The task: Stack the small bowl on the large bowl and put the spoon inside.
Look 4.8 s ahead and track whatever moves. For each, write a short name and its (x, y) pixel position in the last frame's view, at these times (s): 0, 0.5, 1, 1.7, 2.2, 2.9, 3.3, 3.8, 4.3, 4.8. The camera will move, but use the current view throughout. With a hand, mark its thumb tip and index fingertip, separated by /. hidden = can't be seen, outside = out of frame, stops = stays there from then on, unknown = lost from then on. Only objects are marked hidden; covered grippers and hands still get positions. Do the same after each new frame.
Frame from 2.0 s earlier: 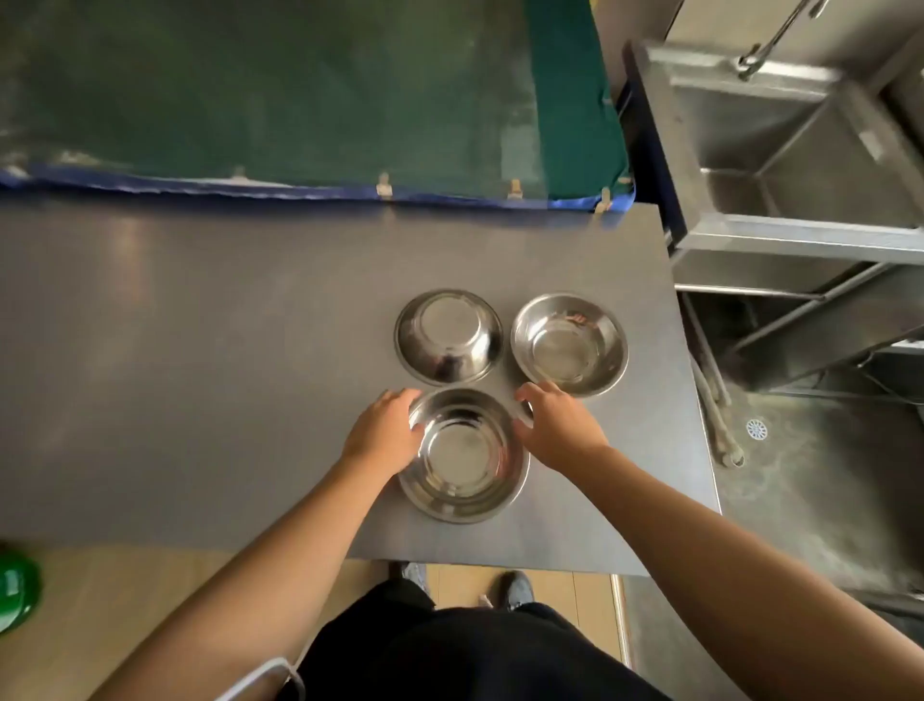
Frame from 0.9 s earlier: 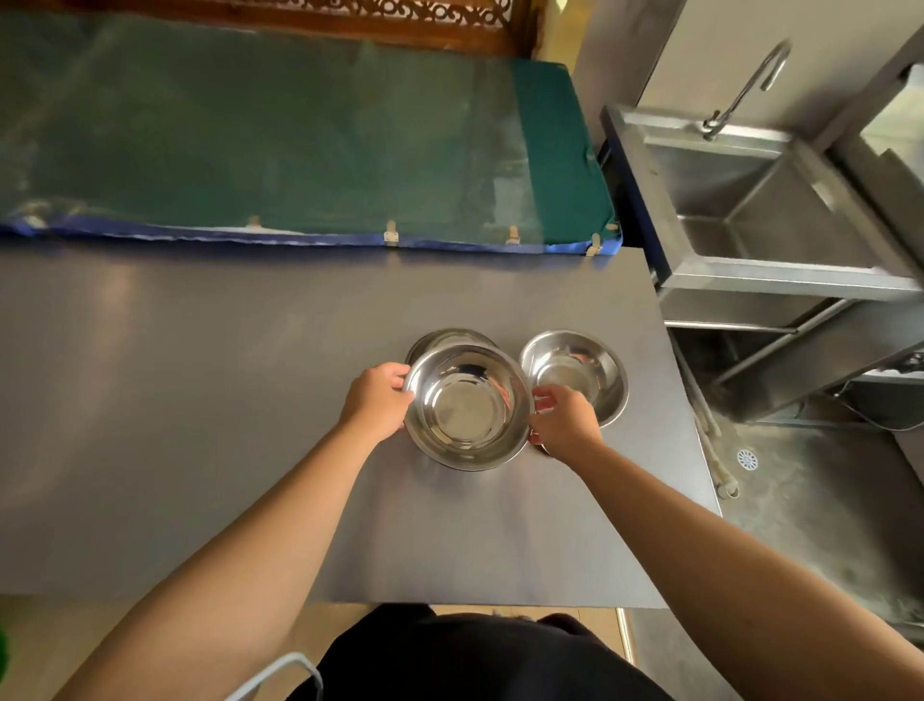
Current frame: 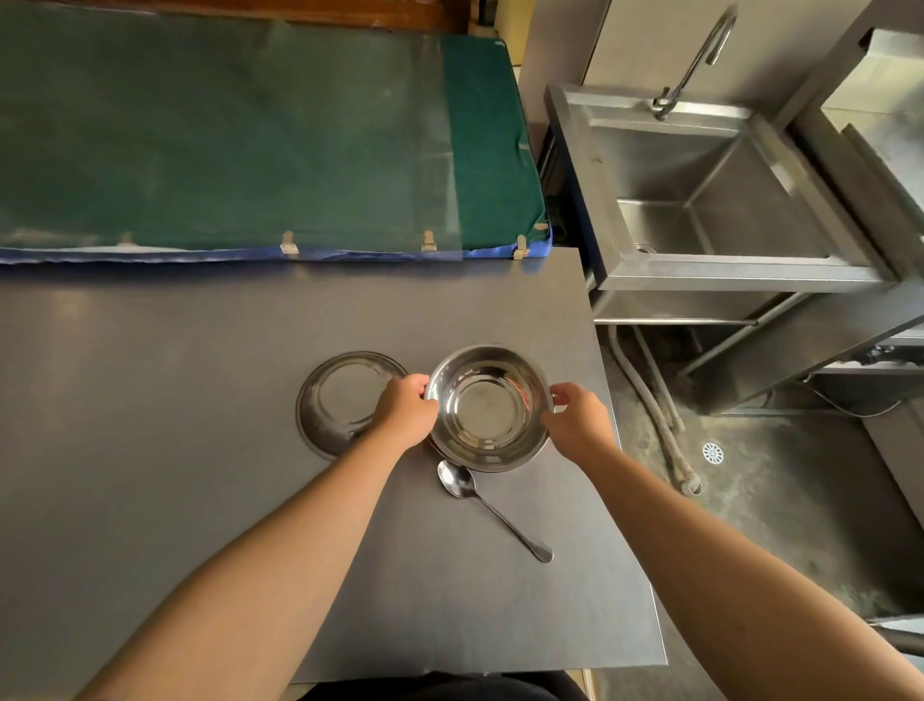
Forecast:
steel bowl: (489, 406) (484, 411) (485, 425) (485, 425) (485, 425) (485, 425) (485, 425) (485, 425) hidden hidden
steel bowl: (351, 402) (351, 402) (351, 402) (349, 404) (338, 406) (289, 369) (348, 355) (467, 384) (491, 406) (476, 405)
left hand: (425, 403)/(433, 387) (432, 408)/(428, 387) (379, 399)/(378, 380) (308, 409)/(284, 403) (299, 404)/(296, 417) (231, 368)/(241, 380) (283, 354)/(293, 354) (411, 364)/(416, 360) (439, 396)/(447, 374) (417, 403)/(421, 371)
right hand: (550, 411)/(554, 388) (542, 417)/(543, 395) (516, 395)/(514, 374) (401, 366)/(401, 354) (398, 373)/(386, 382) (335, 316)/(322, 320) (421, 337)/(416, 314) (533, 387)/(534, 370) (546, 413)/(551, 398) (530, 421)/(531, 397)

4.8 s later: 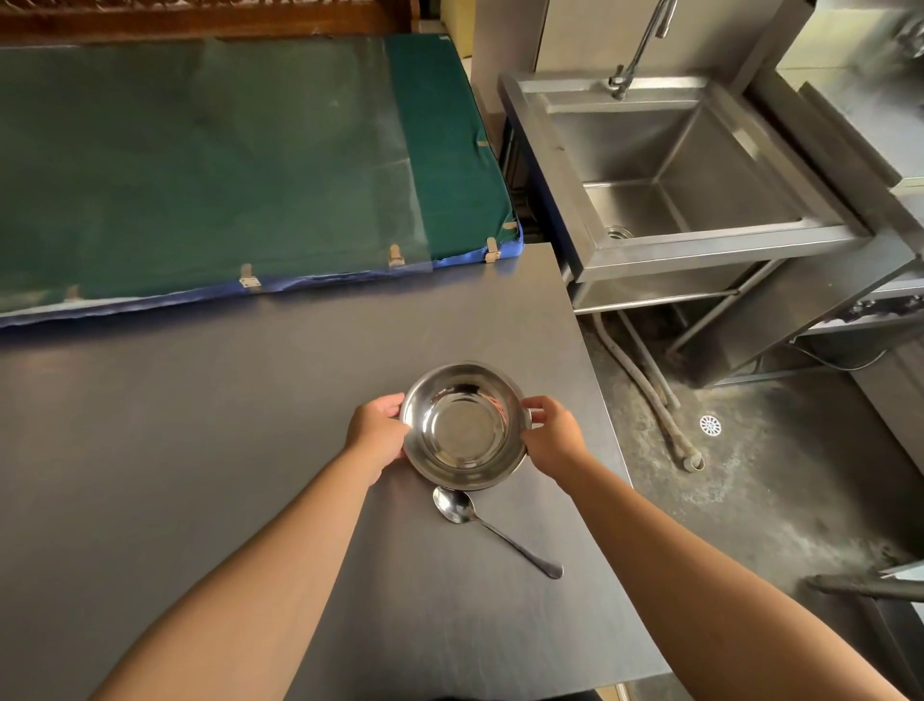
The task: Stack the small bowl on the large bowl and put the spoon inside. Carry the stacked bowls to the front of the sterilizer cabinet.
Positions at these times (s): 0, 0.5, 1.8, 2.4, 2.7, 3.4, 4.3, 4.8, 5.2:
steel bowl: (465, 425) (386, 450) (362, 473) (357, 470) (344, 470) (348, 465) (379, 454) (626, 503) outside
metal spoon: (494, 530) (494, 530) (478, 518) (407, 444) (375, 453) (369, 465) (407, 472) (652, 538) outside
left hand: (403, 432)/(403, 395) (318, 471)/(325, 431) (312, 506)/(314, 480) (302, 485)/(304, 466) (292, 468)/(295, 459) (291, 455)/(297, 445) (316, 455)/(325, 424) (523, 457)/(537, 420) outside
right hand: (523, 433)/(521, 407) (453, 457)/(441, 433) (509, 525)/(504, 533) (438, 458)/(437, 466) (407, 473)/(403, 474) (393, 455)/(393, 449) (456, 465)/(450, 453) (728, 538)/(732, 512) outside

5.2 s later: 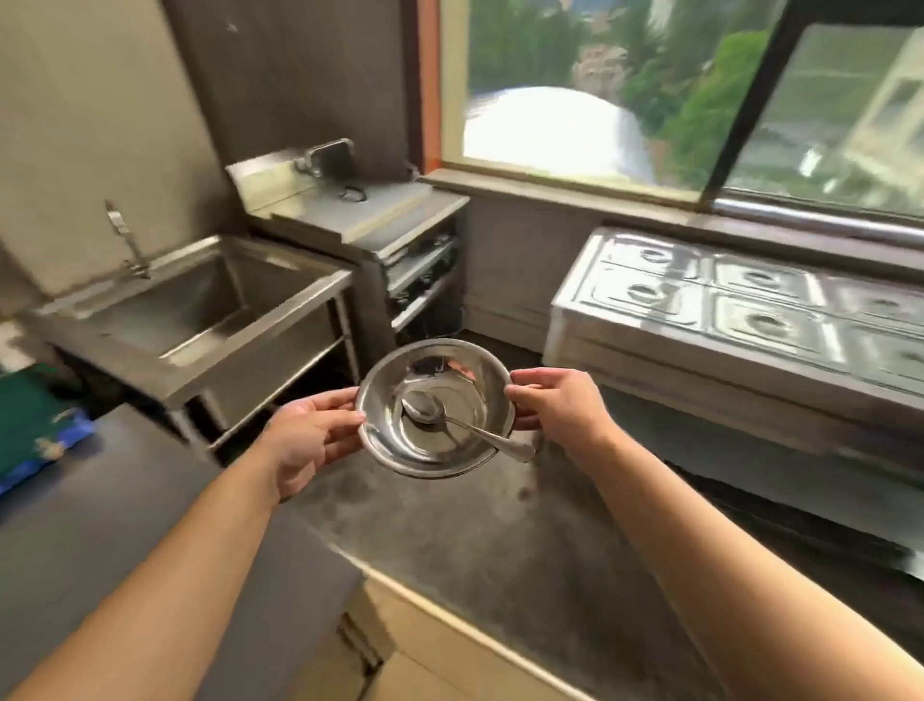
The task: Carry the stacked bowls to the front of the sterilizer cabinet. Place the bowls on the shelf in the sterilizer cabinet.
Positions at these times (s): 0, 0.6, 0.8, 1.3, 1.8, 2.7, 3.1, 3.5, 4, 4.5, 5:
steel bowl: (436, 408) (909, 419) outside outside outside outside outside outside outside outside outside
metal spoon: (465, 425) outside outside outside outside outside outside outside outside outside outside
left hand: (363, 421)/(368, 398) (835, 380)/(840, 365) outside outside outside outside outside outside outside outside outside
right hand: (506, 394)/(506, 382) outside outside outside outside outside unknown

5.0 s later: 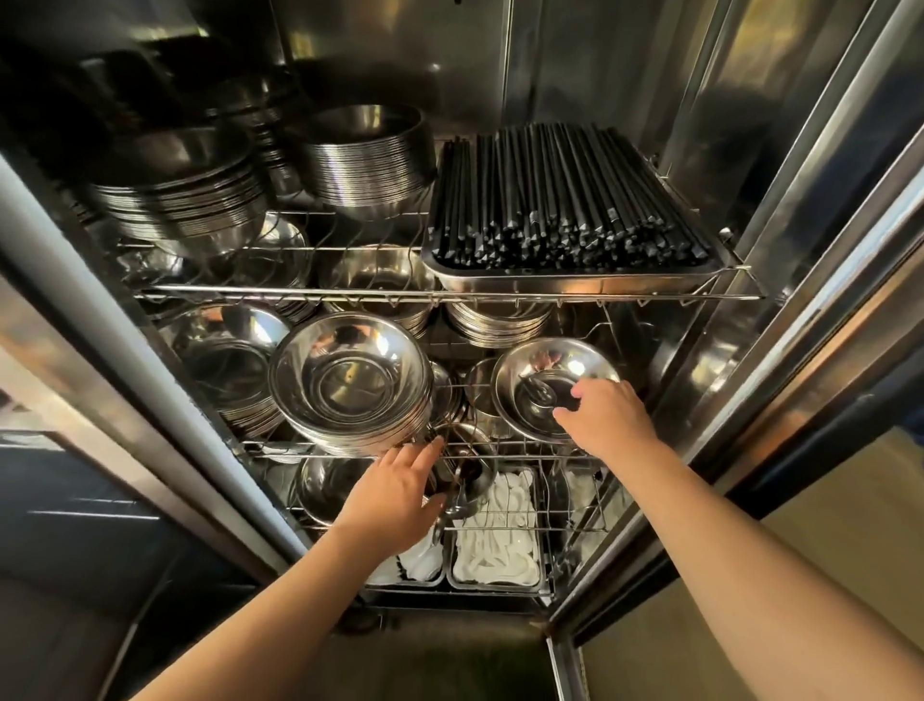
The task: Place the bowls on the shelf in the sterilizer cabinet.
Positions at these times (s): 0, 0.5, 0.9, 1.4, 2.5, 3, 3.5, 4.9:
steel bowl: (553, 387) (553, 387) (553, 387) (553, 387) (553, 387) (553, 387) (553, 387) (511, 400)
metal spoon: (553, 400) (563, 413) (534, 458) (490, 512) (453, 481) (465, 472) hidden hidden
left hand: (446, 490)/(436, 429) (443, 512)/(430, 438) (443, 513)/(430, 438) (447, 513)/(426, 440) (440, 510)/(427, 442) (443, 506)/(427, 441) (481, 479)/(458, 447) (519, 459)/(473, 383)
right hand: (559, 405)/(574, 399) (575, 422)/(576, 435) (545, 475)/(541, 475) (510, 523)/(509, 522) (482, 490)/(481, 487) (472, 492)/(481, 507) (547, 462)/(556, 445) (526, 466)/(565, 388)

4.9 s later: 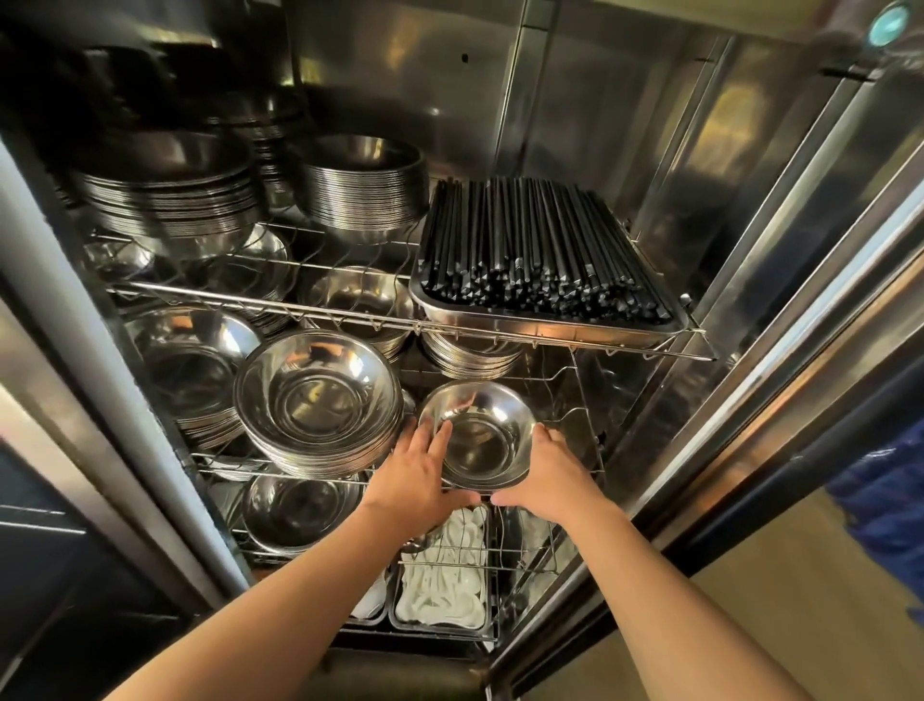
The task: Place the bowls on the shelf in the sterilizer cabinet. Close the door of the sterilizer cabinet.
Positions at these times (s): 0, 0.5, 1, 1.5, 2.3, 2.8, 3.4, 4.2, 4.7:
glass sterilizer cabinet door: (823, 578) (823, 578) (823, 578) (823, 578) (823, 578) (823, 578) outside outside (489, 619)
left hand: (480, 493)/(442, 413) (460, 477)/(414, 426) (444, 465)/(426, 452) (443, 470)/(429, 450) (461, 640)/(445, 594) unknown
right hand: (487, 501)/(530, 426) (492, 443)/(528, 401) (534, 429)/(532, 425) (531, 440)/(533, 428) (567, 599)/(585, 614) unknown

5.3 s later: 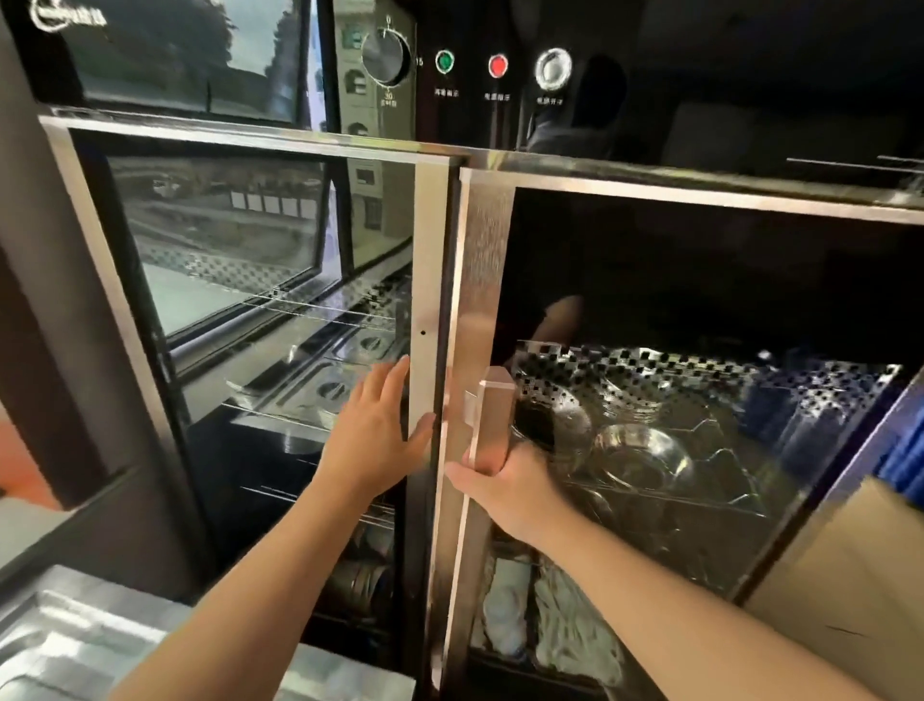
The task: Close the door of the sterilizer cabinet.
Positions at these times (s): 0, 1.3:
glass sterilizer cabinet door: (671, 441) (627, 390)
left hand: (432, 414)/(407, 356) (430, 395)/(404, 349)
right hand: (445, 466)/(463, 491) (446, 393)/(446, 380)

